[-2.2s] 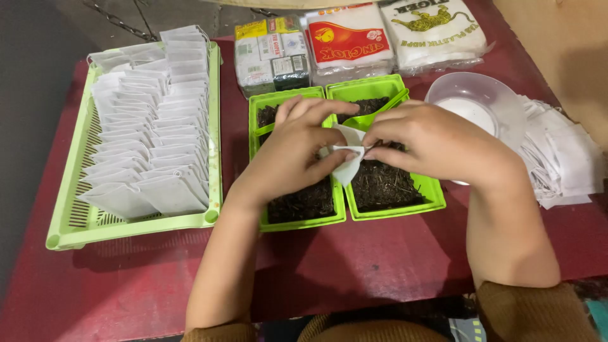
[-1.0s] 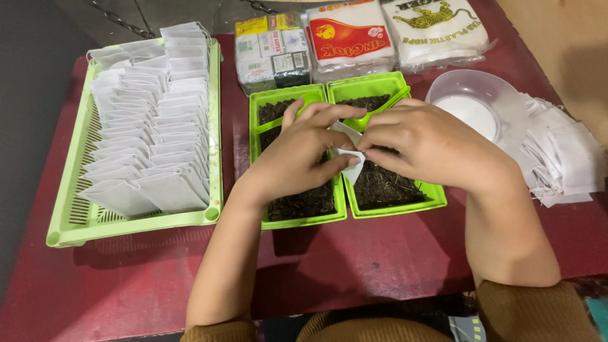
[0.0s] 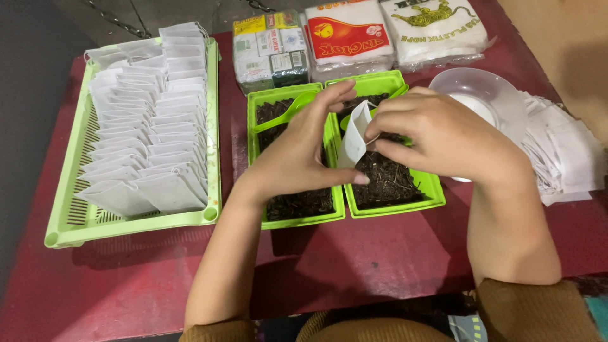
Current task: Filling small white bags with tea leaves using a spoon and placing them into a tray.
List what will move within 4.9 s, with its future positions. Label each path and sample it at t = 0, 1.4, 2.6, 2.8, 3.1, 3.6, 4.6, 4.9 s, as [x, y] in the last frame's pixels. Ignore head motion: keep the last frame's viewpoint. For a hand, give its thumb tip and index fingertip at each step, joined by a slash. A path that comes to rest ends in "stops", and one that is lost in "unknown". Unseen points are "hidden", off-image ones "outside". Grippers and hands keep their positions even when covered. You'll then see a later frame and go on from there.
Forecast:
small white tea bag: [354, 136] [309, 116] [335, 129] [335, 129] [331, 127] stops
green plastic spoon: [388, 101] [368, 117] [397, 133] [400, 143] [395, 155] [391, 156] [395, 89] [374, 100]
left hand: [364, 182]/[353, 85] [325, 139]/[320, 81] [343, 153]/[351, 97] [342, 151]/[350, 96] [337, 147]/[346, 94] [334, 147]/[341, 91] [341, 151]/[346, 93] [343, 149]/[347, 86]
right hand: [376, 144]/[371, 141] [395, 120]/[392, 101] [405, 121]/[393, 123] [401, 136]/[394, 135] [390, 148]/[386, 149] [386, 143]/[388, 146] [416, 62]/[409, 67] [381, 114]/[375, 104]

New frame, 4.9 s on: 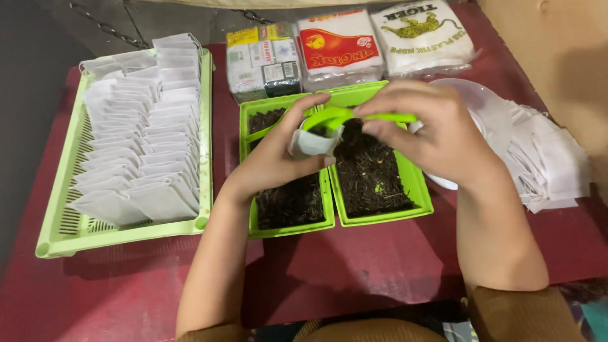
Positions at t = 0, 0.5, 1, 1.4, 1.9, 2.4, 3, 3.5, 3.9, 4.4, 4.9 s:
small white tea bag: [314, 142] [285, 125] [275, 130] [298, 134] [300, 129] [312, 130] [319, 144] [294, 126] stops
green plastic spoon: [350, 117] [404, 85] [363, 155] [378, 177] [387, 153] [394, 124] [355, 99] [385, 92] [377, 107] [373, 112] [381, 128]
left hand: [329, 159]/[331, 99] [308, 140]/[296, 85] [303, 150]/[289, 84] [320, 149]/[315, 93] [320, 139]/[314, 98] [324, 151]/[325, 106] [331, 155]/[328, 105] [311, 140]/[307, 99] stops
right hand: [362, 127]/[356, 117] [431, 72]/[429, 69] [368, 154]/[357, 148] [380, 170]/[371, 172] [395, 141]/[389, 144] [411, 101]/[404, 104] [378, 93]/[374, 83] [410, 70]/[407, 73] [383, 102]/[376, 96] [383, 117]/[371, 120] [396, 129]/[379, 135]

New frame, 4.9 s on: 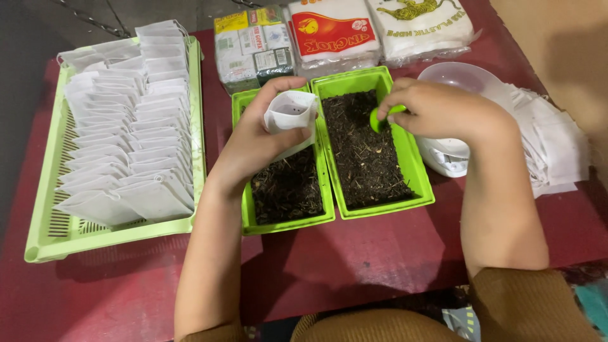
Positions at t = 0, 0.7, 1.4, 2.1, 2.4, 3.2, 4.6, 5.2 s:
small white tea bag: [291, 117] [298, 119] [302, 121] [306, 122] [311, 126] [319, 141] [323, 109] [320, 106]
green plastic spoon: [382, 116] [388, 138] [396, 148] [399, 112] [385, 95] [356, 102] hidden [380, 98]
left hand: [310, 132]/[306, 87] [316, 133]/[313, 92] [317, 137]/[317, 94] [319, 142]/[321, 99] [327, 146]/[327, 103] [335, 152]/[332, 100] [329, 138]/[314, 73] [319, 142]/[315, 99]
right hand: [397, 117]/[380, 123] [401, 133]/[385, 141] [404, 130]/[394, 140] [418, 82]/[409, 91] [416, 62]/[405, 71] [385, 83]/[376, 89] [342, 136]/[332, 117] [329, 138]/[315, 114]

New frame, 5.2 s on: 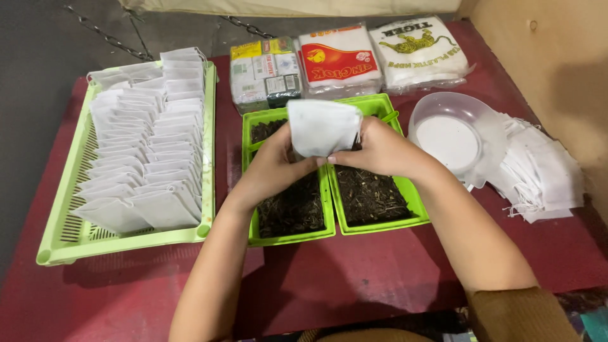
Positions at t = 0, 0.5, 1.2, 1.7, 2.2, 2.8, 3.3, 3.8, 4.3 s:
small white tea bag: [323, 128] [328, 152] [324, 154] [319, 154] [319, 151] [319, 151] [319, 151] [321, 143] [320, 142]
left hand: [322, 161]/[319, 122] [330, 177]/[326, 167] [331, 183]/[327, 168] [329, 182]/[329, 162] [330, 176]/[330, 161] [333, 170]/[327, 165] [329, 175]/[328, 160] [324, 172]/[320, 150] [325, 172]/[318, 153]
right hand: [330, 158]/[318, 136] [339, 181]/[330, 171] [332, 177]/[334, 174] [332, 178]/[330, 168] [333, 177]/[329, 166] [332, 173]/[326, 162] [334, 173]/[329, 162] [332, 172]/[327, 156] [333, 173]/[326, 156]

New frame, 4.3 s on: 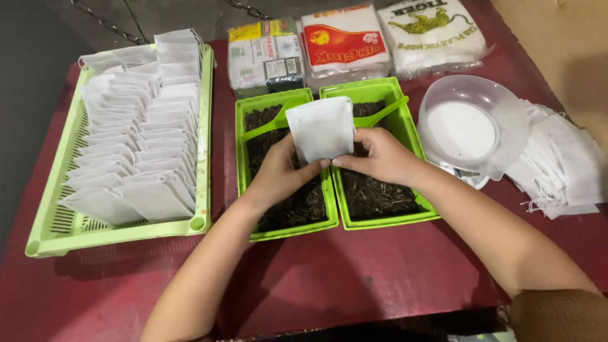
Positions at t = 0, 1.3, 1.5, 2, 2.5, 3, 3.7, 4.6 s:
small white tea bag: [321, 130] [330, 130] [343, 100] [345, 98] [342, 101] [336, 114] [336, 115] [415, 94]
left hand: [327, 163]/[319, 142] [336, 174]/[330, 140] [349, 213]/[329, 154] [342, 231]/[337, 153] [349, 204]/[333, 147] [343, 145]/[333, 135] [338, 150]/[333, 137] [394, 116]/[386, 114]
right hand: [335, 164]/[328, 146] [336, 161]/[327, 148] [357, 131]/[353, 124] [357, 120]/[346, 112] [360, 123]/[348, 115] [347, 141]/[339, 127] [346, 144]/[337, 134] [424, 119]/[414, 96]

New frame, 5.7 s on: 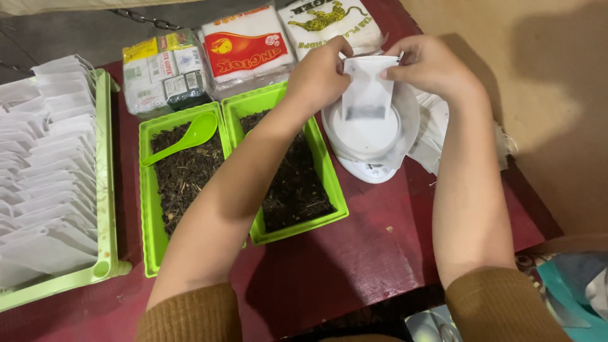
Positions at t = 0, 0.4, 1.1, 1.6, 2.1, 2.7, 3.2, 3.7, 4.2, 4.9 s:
small white tea bag: [368, 88] [364, 91] [366, 94] [366, 92] [323, 134] [206, 180] [222, 193] [224, 185] [215, 176] [225, 175]
left hand: [339, 78]/[349, 60] [340, 74]/[347, 54] [334, 83]/[361, 65] [359, 78]/[354, 74] [314, 124]/[309, 112] [183, 193]/[181, 183] [199, 189]/[193, 181] [207, 189]/[199, 182] [201, 186]/[195, 179] [208, 179]/[198, 172]
right hand: [383, 77]/[382, 67] [395, 56]/[396, 44] [381, 78]/[377, 66] [381, 71]/[379, 65] [347, 121]/[353, 114] [226, 169]/[226, 164] [231, 171]/[234, 163] [239, 183]/[252, 175] [234, 176]/[232, 168] [239, 162]/[240, 151]

